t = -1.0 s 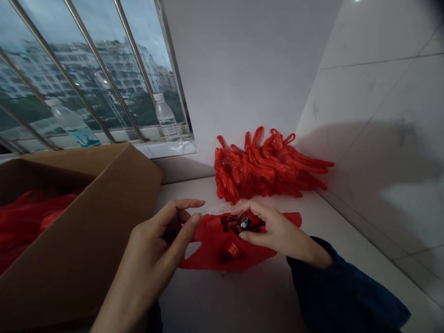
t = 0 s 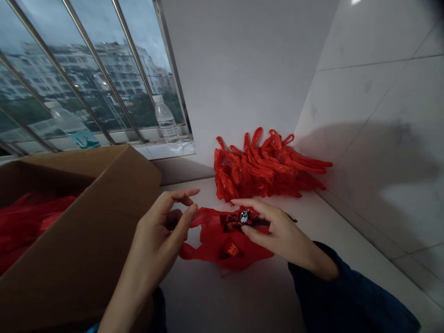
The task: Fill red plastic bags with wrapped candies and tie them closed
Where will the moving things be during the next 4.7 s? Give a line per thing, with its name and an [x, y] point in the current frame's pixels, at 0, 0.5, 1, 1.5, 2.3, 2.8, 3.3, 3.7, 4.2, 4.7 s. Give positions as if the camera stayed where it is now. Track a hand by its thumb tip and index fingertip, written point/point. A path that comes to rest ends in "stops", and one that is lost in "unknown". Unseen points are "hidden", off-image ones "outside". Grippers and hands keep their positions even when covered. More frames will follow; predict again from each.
red plastic bag with candies: [223, 240] [223, 241] [222, 242] [227, 242] [234, 239] [230, 239] [231, 244] [235, 246] [228, 257] [226, 253]
dark wrapped candy with round emblem: [246, 218] [246, 218] [241, 223] [234, 225] hidden hidden hidden hidden hidden hidden
left hand: [198, 207]/[196, 195] [198, 206]/[195, 193] [198, 207]/[194, 191] [200, 208]/[197, 193] [202, 233]/[201, 206] [197, 224]/[208, 207] [199, 226]/[205, 209] [195, 238]/[195, 221] [145, 209]/[144, 197] [147, 202]/[146, 178]
right hand: [247, 228]/[233, 203] [245, 233]/[231, 201] [243, 245]/[228, 203] [250, 235]/[228, 211] [284, 229]/[273, 217] unknown

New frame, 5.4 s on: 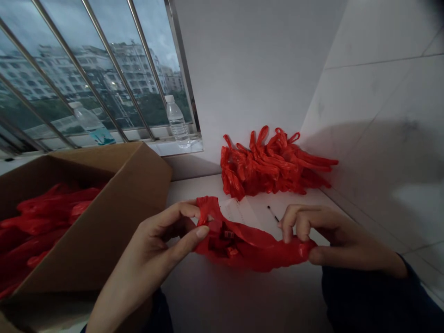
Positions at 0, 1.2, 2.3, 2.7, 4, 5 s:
red plastic bag with candies: [243, 245] [242, 252] [245, 244] [241, 225] [233, 232] [236, 231]
left hand: [209, 227]/[208, 229] [206, 242]/[205, 244] unknown
right hand: [304, 262]/[314, 255] [316, 272]/[319, 258] [331, 230]/[335, 236] [315, 186]/[311, 196] [230, 230]/[224, 231] [228, 238]/[224, 237]

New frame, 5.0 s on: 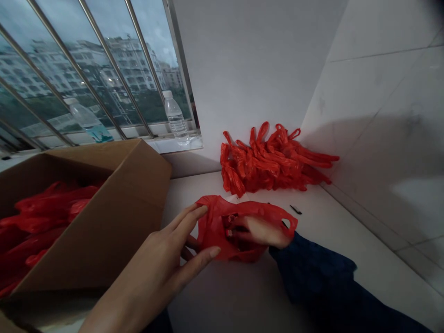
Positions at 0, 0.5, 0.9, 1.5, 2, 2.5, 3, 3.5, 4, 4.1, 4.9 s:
red plastic bag with candies: [237, 228] [235, 228] [232, 228] [239, 239] stops
red wrapped candy with white label: hidden hidden hidden [237, 216] [237, 218] [242, 207] [242, 207] [238, 205] stops
left hand: [215, 248]/[213, 209] [214, 248]/[212, 211] [215, 246]/[214, 210] [220, 222]/[218, 192] [227, 206]/[226, 185] [233, 215]/[228, 185] [229, 210]/[227, 184] [229, 205]/[226, 185] [228, 204]/[224, 183] [231, 207]/[226, 184] [231, 205]/[228, 183]

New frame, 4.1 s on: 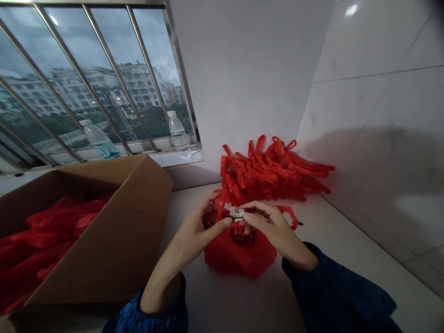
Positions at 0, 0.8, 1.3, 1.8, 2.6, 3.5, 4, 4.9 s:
red plastic bag with candies: [239, 249] [239, 249] [239, 250] [239, 247] [236, 249] [240, 245] [244, 256] [261, 243]
red wrapped candy with white label: [237, 215] [236, 216] [236, 218] [240, 222] [236, 235] hidden hidden hidden
left hand: [230, 218]/[226, 196] [230, 217]/[227, 195] [230, 216]/[227, 195] [221, 211]/[220, 196] [218, 253]/[220, 226] [216, 250]/[216, 221] [182, 206]/[179, 211] [246, 262]/[250, 215]
right hand: [243, 216]/[240, 213] [243, 214]/[239, 217] [243, 214]/[237, 218] [239, 228]/[237, 226] [242, 240]/[239, 234] [302, 236]/[318, 244] [318, 183]/[309, 190] [286, 191]/[289, 170]

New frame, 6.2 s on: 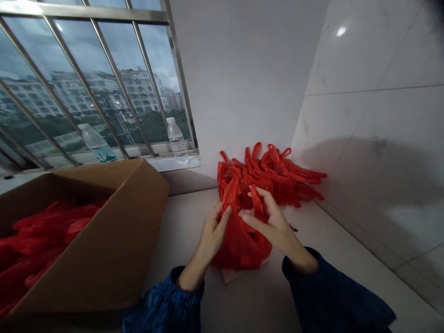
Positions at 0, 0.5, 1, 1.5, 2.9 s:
red plastic bag with candies: [241, 239] [240, 245] [238, 247] [235, 244] [237, 256]
left hand: [233, 207]/[237, 205] [244, 225]/[244, 226] [233, 211]/[245, 211] [224, 206]/[226, 202] [234, 240]/[232, 228]
right hand: [245, 217]/[252, 189] [254, 203]/[244, 208] [244, 217]/[248, 218] [256, 243]/[265, 246] [239, 244]/[236, 230]

